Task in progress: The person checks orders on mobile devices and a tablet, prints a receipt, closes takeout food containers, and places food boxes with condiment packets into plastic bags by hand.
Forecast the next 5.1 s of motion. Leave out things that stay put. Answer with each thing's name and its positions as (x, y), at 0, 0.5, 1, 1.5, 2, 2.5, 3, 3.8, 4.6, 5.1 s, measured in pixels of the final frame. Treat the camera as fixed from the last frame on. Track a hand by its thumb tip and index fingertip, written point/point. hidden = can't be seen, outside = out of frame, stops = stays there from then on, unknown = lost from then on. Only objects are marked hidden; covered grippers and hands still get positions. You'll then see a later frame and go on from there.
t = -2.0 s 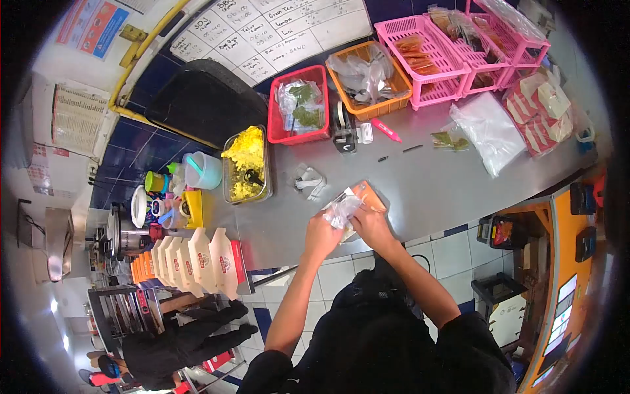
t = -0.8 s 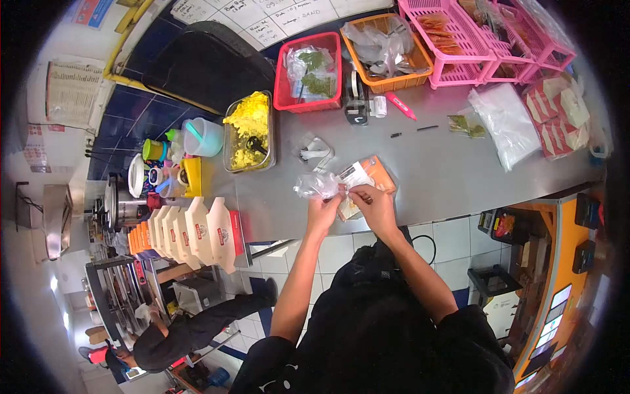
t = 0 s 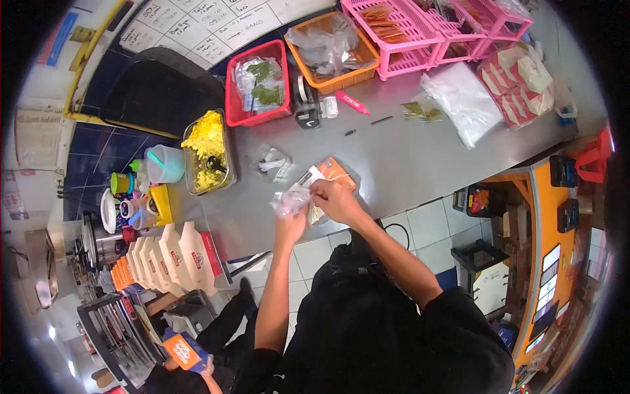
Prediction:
orange food box in clear plastic bag: (329, 180) (333, 180) (325, 180) (328, 185) (428, 191) (544, 149) (539, 131) stops
left hand: (307, 200)/(304, 193) (316, 197)/(310, 186) (309, 199)/(302, 194) (334, 184)/(324, 176) (430, 178)/(423, 177) (554, 141)/(551, 138) (554, 164)/(552, 163) (473, 228)/(467, 226) (489, 223)/(486, 222) (493, 218)/(488, 210)
right hand: (317, 194)/(316, 187) (317, 188)/(312, 178) (315, 201)/(317, 195) (418, 210)/(420, 203) (555, 308)/(555, 306) (508, 312)/(504, 310) (508, 314)/(502, 313) (535, 307)/(539, 316) (474, 302)/(471, 304) (470, 286)/(465, 287)

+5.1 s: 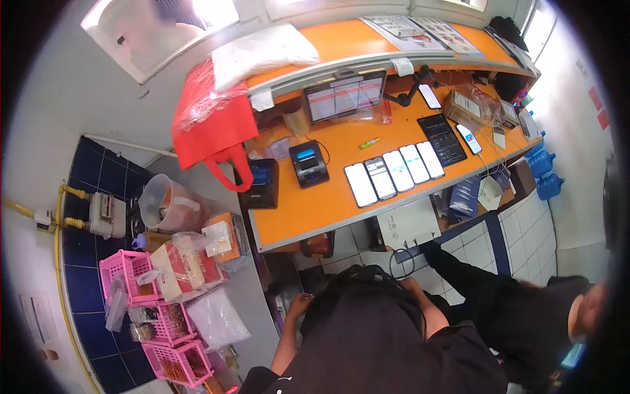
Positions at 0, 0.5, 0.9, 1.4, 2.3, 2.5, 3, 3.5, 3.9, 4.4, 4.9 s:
left hand: (313, 293)/(308, 292) (259, 288)/(268, 289) (260, 289)/(270, 287) (248, 283)/(268, 284) (246, 283)/(268, 283) (246, 283)/(268, 283) (247, 283)/(268, 283) (246, 282)/(268, 283) (246, 283)/(268, 283) (243, 285)/(265, 284) (271, 340)/(273, 334)
right hand: (393, 276)/(396, 276) (327, 169)/(330, 158) (309, 188)/(305, 164) (310, 190)/(306, 163) (314, 193)/(309, 164) (313, 192)/(310, 164) (311, 195)/(307, 165) (311, 195)/(307, 164) (311, 196)/(307, 165) (291, 255)/(294, 232) (301, 242)/(299, 224)

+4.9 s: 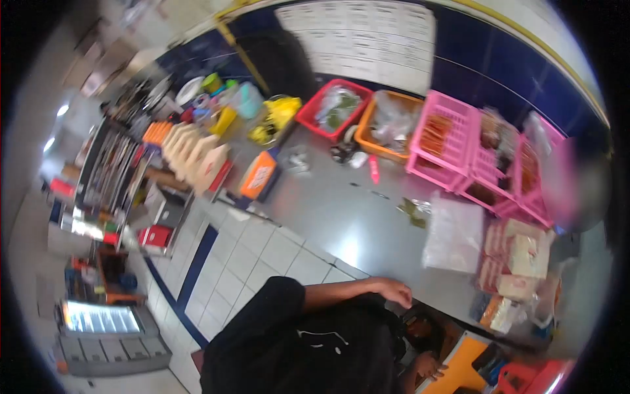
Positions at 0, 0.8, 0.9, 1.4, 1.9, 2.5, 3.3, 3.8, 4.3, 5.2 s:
orange takeout box of chicken and rice: (260, 176) (260, 176) (260, 176) (260, 176) (260, 176) (260, 176) (257, 180) (300, 191) (318, 193) (317, 188)
white paper order slip: hidden hidden hidden (248, 178) (206, 154) (200, 144) (198, 149) (203, 150) (211, 149) (212, 147)
left hand: (407, 305)/(408, 302) (223, 305)/(235, 304) (187, 282)/(197, 284) (244, 176)/(247, 168) (204, 150)/(204, 153) (194, 145)/(191, 133) (198, 161)/(196, 140) (202, 163)/(203, 141) (209, 161)/(212, 139) (209, 159)/(213, 136)
right hand: (436, 351)/(446, 365) (404, 314)/(416, 323) (389, 307)/(402, 314) (334, 286)/(336, 285) (244, 176)/(248, 170) (208, 146)/(211, 145) (253, 185)/(260, 181) (304, 170)/(310, 161) (303, 202)/(309, 203) (283, 176)/(285, 175)

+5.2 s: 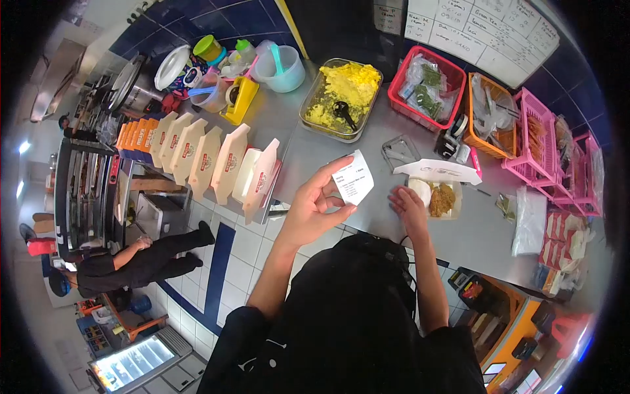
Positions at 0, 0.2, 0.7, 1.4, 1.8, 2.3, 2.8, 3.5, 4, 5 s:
white paper order slip: (353, 178) (351, 179) (355, 180) (321, 192) (382, 226) (418, 242) (419, 269) (469, 226) (465, 224) (464, 222)
black pen: (483, 192) (483, 192) (483, 192) (483, 192) (483, 192) (483, 192) (483, 192) (486, 212) (482, 240) (484, 238)
dark sauce packet: hidden hidden hidden hidden hidden (573, 162) (424, 206) (417, 198) stops
left hand: (354, 205)/(351, 155) (352, 206)/(348, 157) (355, 210)/(352, 158) (321, 201)/(313, 180) (378, 232)/(363, 213) (419, 249)/(402, 232) (423, 272)/(406, 259) (471, 232)/(475, 216) (468, 238)/(476, 213) (468, 236)/(467, 214)
right hand: (404, 187)/(399, 183) (397, 199)/(389, 197) (412, 187)/(403, 187) (549, 182)/(549, 173) (573, 175)/(573, 176) (575, 169)/(576, 167) (440, 195)/(440, 187) (490, 215)/(490, 208) (481, 234)/(484, 233) (477, 234)/(481, 232)

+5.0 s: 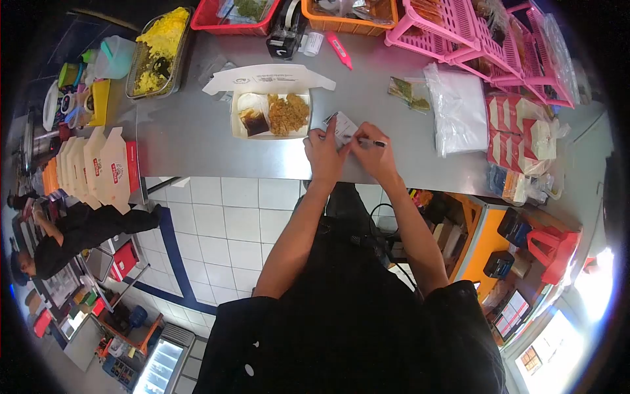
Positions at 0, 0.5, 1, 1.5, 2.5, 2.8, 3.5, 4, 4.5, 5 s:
orange takeout box of chicken and rice: (270, 111) (270, 111) (270, 111) (270, 111) (270, 111) (256, 121) (232, 113) (269, 154) (286, 147) (286, 147)
white paper order slip: (343, 127) (344, 127) (362, 147) (371, 143) (388, 126) stops
black pen: (371, 142) (370, 142) (414, 127) (405, 129) (390, 133) stops
dark sauce packet: (254, 122) (254, 122) (254, 122) (254, 122) (254, 122) (254, 122) (254, 122) (254, 122) (254, 122) (306, 143)
left hand: (349, 143)/(334, 116) (348, 145)/(334, 116) (364, 155)/(366, 127) (368, 168)/(368, 140) (292, 134)/(299, 129) (236, 149)/(246, 150) (222, 143)/(190, 144) (243, 176)/(237, 155) (251, 165)/(232, 153) (245, 186)/(238, 182)
right hand: (353, 138)/(359, 135) (355, 140)/(360, 136) (394, 135)/(400, 135) (381, 154)/(391, 152) (396, 136)/(402, 140) (405, 135)/(407, 143) (263, 106)/(275, 70) (312, 175)/(297, 150) (327, 127)/(345, 103) (312, 128)/(313, 120)

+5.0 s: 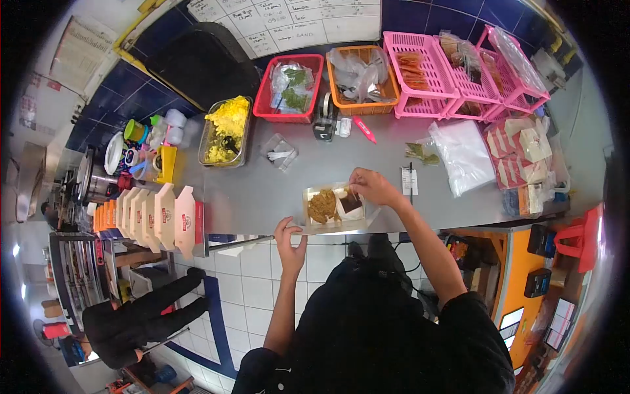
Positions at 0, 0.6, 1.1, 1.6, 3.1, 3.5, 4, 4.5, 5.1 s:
left hand: (305, 233)/(300, 228) (310, 222)/(287, 211) (311, 210)/(307, 207) (303, 207)/(306, 206) (363, 239)/(366, 206) (333, 225)/(341, 192) (327, 225)/(329, 186) stops
right hand: (353, 185)/(353, 180) (372, 215)/(378, 194) (363, 206)/(365, 206) (362, 201)/(366, 197) (374, 205)/(380, 200) (367, 204)/(366, 204) (324, 120)/(323, 125) (321, 134)/(323, 136) (345, 199)/(346, 193)

